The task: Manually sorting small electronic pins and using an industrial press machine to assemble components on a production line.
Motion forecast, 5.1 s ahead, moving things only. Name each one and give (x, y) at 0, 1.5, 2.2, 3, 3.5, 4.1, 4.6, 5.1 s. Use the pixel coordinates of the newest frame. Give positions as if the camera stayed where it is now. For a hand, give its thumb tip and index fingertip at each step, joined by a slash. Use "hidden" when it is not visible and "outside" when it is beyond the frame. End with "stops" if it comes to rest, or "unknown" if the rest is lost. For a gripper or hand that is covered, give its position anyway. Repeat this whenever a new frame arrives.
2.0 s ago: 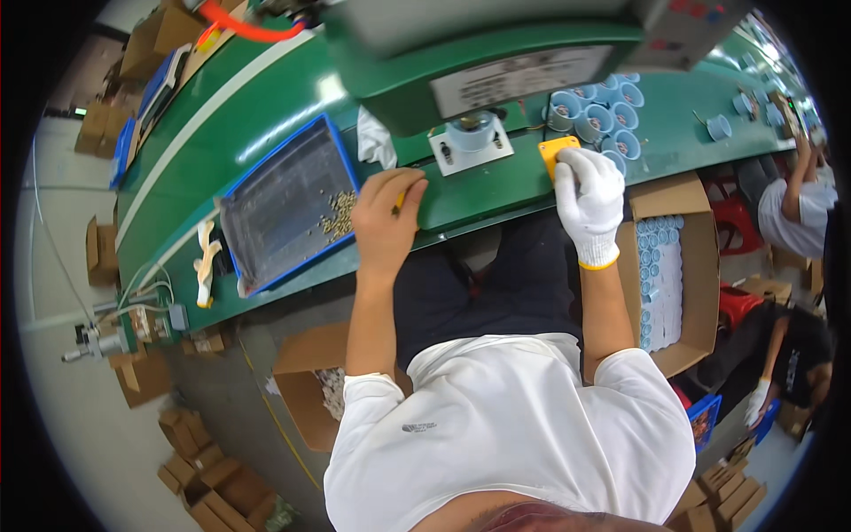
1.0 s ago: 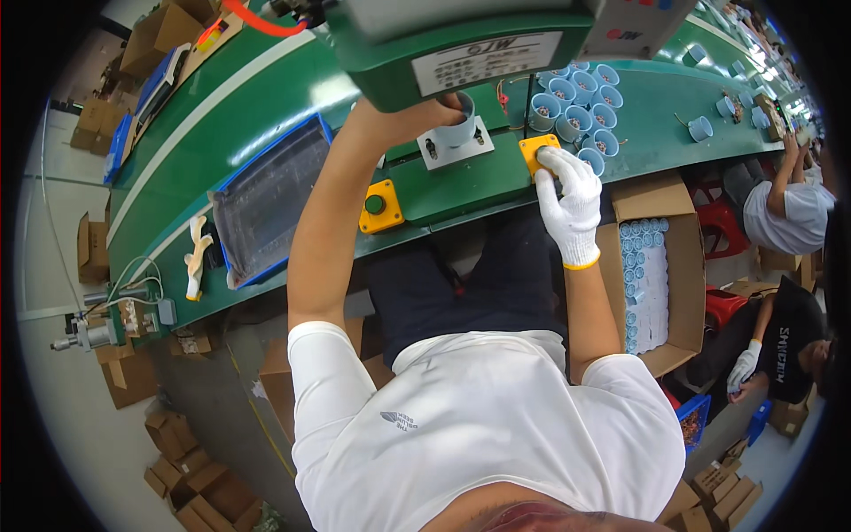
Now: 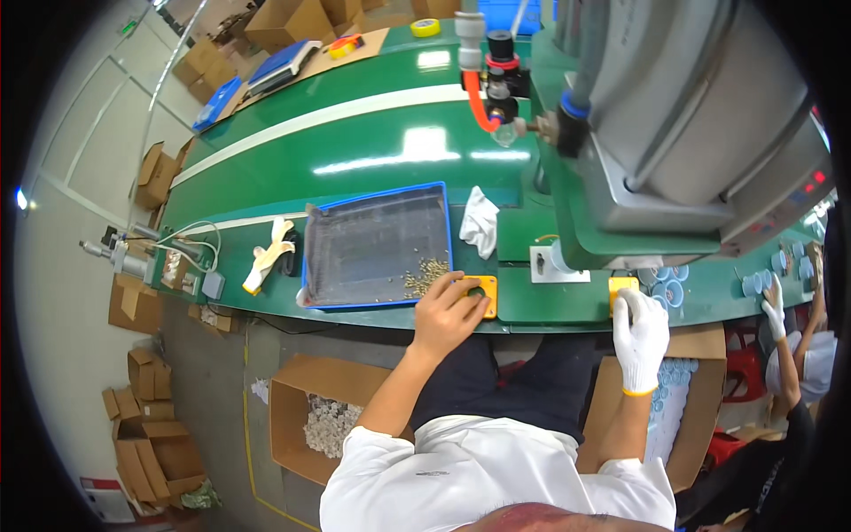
light blue plastic cup housing: (658, 303) (658, 303) (658, 303) hidden hidden (652, 308) (607, 283) (576, 261)
left hand: (482, 299)/(476, 297) (425, 277)/(421, 271) (419, 269)/(417, 255) (446, 248)/(452, 234) (432, 294)/(439, 283) (425, 280)/(429, 273) (475, 300)/(470, 294) (473, 307)/(471, 302)
right hand: (618, 302)/(622, 296) (610, 304)/(620, 288) (707, 241)/(724, 232) (653, 167)/(652, 150) (697, 236)/(699, 216) (659, 292)/(663, 284) (579, 291)/(623, 250) (540, 265)/(573, 228)

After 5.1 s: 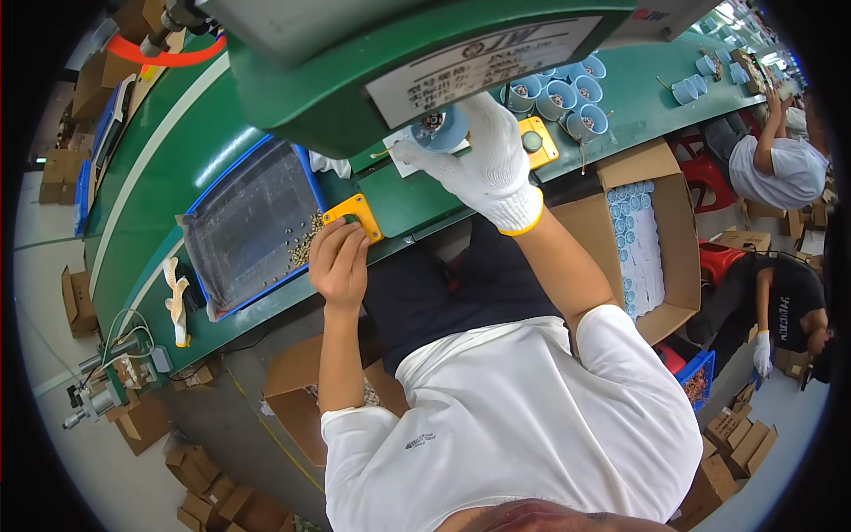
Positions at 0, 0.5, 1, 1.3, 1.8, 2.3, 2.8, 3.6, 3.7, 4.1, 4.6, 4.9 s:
left hand: (365, 233)/(360, 230) (363, 233)/(357, 229) (350, 213)/(348, 217) (361, 184)/(358, 198) (371, 184)/(361, 182) (392, 119)/(379, 111) (425, 113)/(406, 100) (316, 230)/(308, 224) (275, 246)/(268, 244) (293, 261)/(284, 263) (308, 245)/(304, 244) (298, 218)/(294, 219)
right hand: (400, 154)/(419, 91) (420, 154)/(440, 95) (522, 150)/(523, 131) (519, 148)/(519, 132) (519, 148)/(520, 132) (520, 149)/(520, 134) (520, 149)/(521, 133) (541, 137)/(542, 120) (542, 141)/(544, 122) (545, 140)/(546, 123) (538, 143)/(537, 132) (485, 140)/(504, 101)

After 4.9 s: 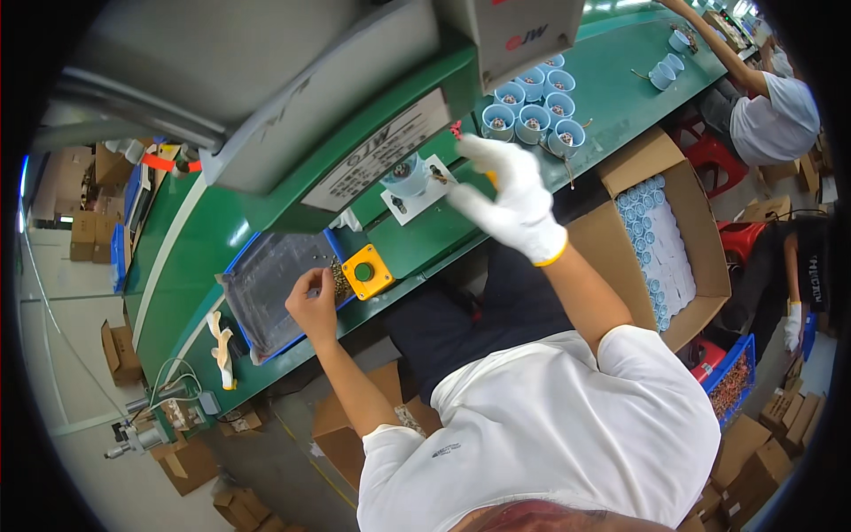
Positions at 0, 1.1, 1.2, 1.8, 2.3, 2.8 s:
light blue plastic cup housing: (566, 137) (566, 137) (566, 137) (437, 188) (533, 129) (593, 92)
light blue plastic cup housing: (532, 124) (532, 124) (532, 124) (536, 180) (541, 163) (544, 150)
right hand: (459, 182)/(467, 143) (551, 83)/(553, 69) (574, 133)/(578, 114) (429, 218)/(440, 148) (551, 140)/(530, 91) (628, 99)/(599, 64)

